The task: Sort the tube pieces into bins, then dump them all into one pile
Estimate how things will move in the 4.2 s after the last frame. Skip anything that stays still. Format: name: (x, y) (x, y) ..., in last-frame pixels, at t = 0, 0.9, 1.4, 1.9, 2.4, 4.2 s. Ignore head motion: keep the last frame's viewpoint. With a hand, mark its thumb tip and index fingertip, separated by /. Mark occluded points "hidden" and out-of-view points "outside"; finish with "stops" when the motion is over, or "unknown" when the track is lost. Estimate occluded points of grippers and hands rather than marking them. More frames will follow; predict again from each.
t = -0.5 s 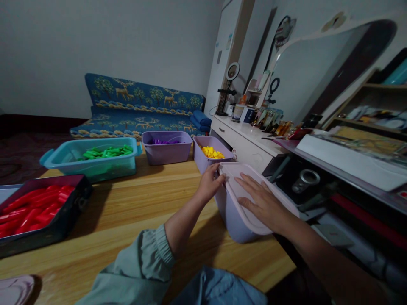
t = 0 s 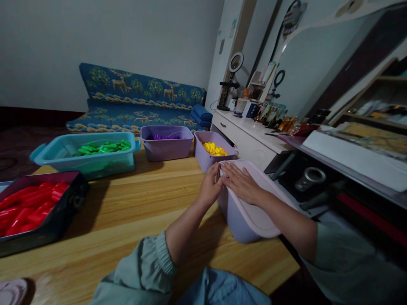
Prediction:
pale pink bin lid: (258, 197) (248, 189) stops
left hand: (225, 176)/(222, 163) (182, 169)/(183, 159) unknown
right hand: (222, 179)/(221, 166) (184, 211)/(181, 187) outside outside outside unknown

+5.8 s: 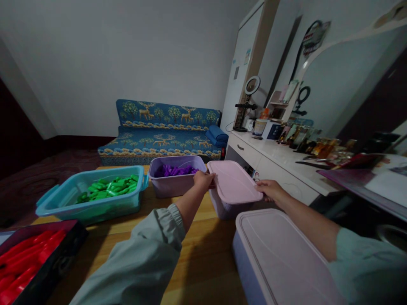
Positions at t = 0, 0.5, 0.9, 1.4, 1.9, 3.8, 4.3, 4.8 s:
right hand: (253, 187)/(254, 186) (254, 188)/(255, 188) (254, 188)/(256, 188) (255, 184)/(256, 189) (244, 170)/(245, 174) unknown

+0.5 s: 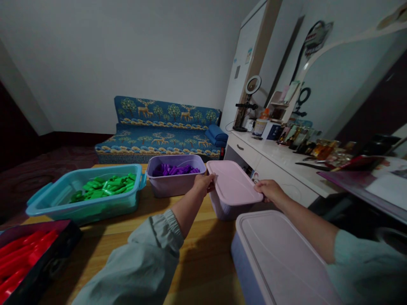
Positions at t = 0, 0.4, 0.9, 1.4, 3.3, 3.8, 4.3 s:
left hand: (214, 173)/(214, 177) (223, 179)/(217, 181) (219, 178)/(215, 184) (219, 179)/(216, 186) (216, 178)/(213, 184) stops
right hand: (254, 189)/(255, 189) (254, 189)/(256, 189) (255, 185)/(255, 190) (244, 170)/(244, 175) unknown

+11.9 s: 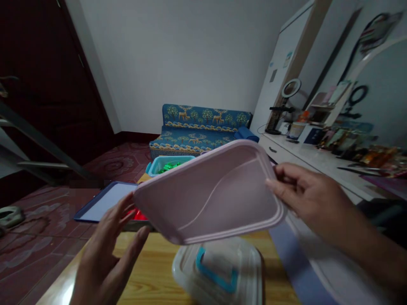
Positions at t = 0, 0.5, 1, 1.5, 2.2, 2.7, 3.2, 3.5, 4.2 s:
pink bin lid: (210, 195) (224, 145) (223, 155) stops
white lid with blue handle: (218, 271) (218, 271) (218, 271) (218, 271) (218, 271) (219, 262) (215, 268) (208, 262) (169, 155)
left hand: (145, 228)/(134, 196) (203, 149)/(203, 154) (205, 158)/(203, 162) (203, 161)/(202, 164) (209, 196)/(209, 191) (185, 248)/(187, 233) (181, 246)/(183, 243) (177, 244)/(170, 253) (148, 159)/(144, 169)
right hand: (266, 183)/(265, 183) (248, 149)/(246, 149) (243, 154)/(243, 155) (242, 157)/(240, 157) (228, 198)/(223, 193) (231, 248)/(226, 228) (227, 241)/(224, 228) (221, 220)/(217, 211) (199, 160)/(204, 151)

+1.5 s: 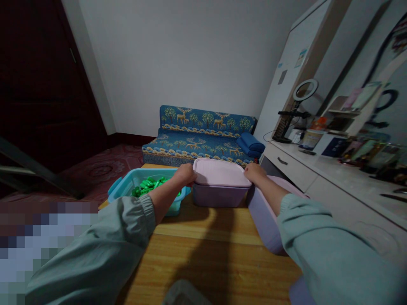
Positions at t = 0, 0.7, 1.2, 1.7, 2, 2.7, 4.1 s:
white lid with blue handle: (186, 294) (186, 294) outside outside outside (146, 182) (152, 183)
left hand: (194, 178)/(193, 182) (193, 250)/(195, 235) outside outside outside (82, 187)/(79, 203) (128, 182)/(120, 188)
right hand: (247, 174)/(245, 173) (226, 251)/(219, 238) outside outside outside/(204, 287) (181, 185)/(193, 168) (177, 188)/(180, 184)

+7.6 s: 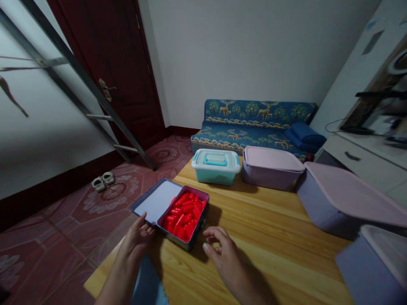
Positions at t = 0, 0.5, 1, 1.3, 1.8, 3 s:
blue tin box with hinged lid: (184, 217) (179, 218) (174, 215) (175, 216) (184, 211) (216, 212)
red tube piece: (174, 201) (174, 201) (172, 194) (171, 190) hidden hidden
left hand: (149, 216)/(147, 217) (154, 210)/(159, 208) (151, 207)/(157, 205) (151, 208)/(157, 206) (183, 238)/(183, 214) (202, 234)/(201, 217)
right hand: (208, 247)/(204, 238) (187, 211)/(181, 209) unknown

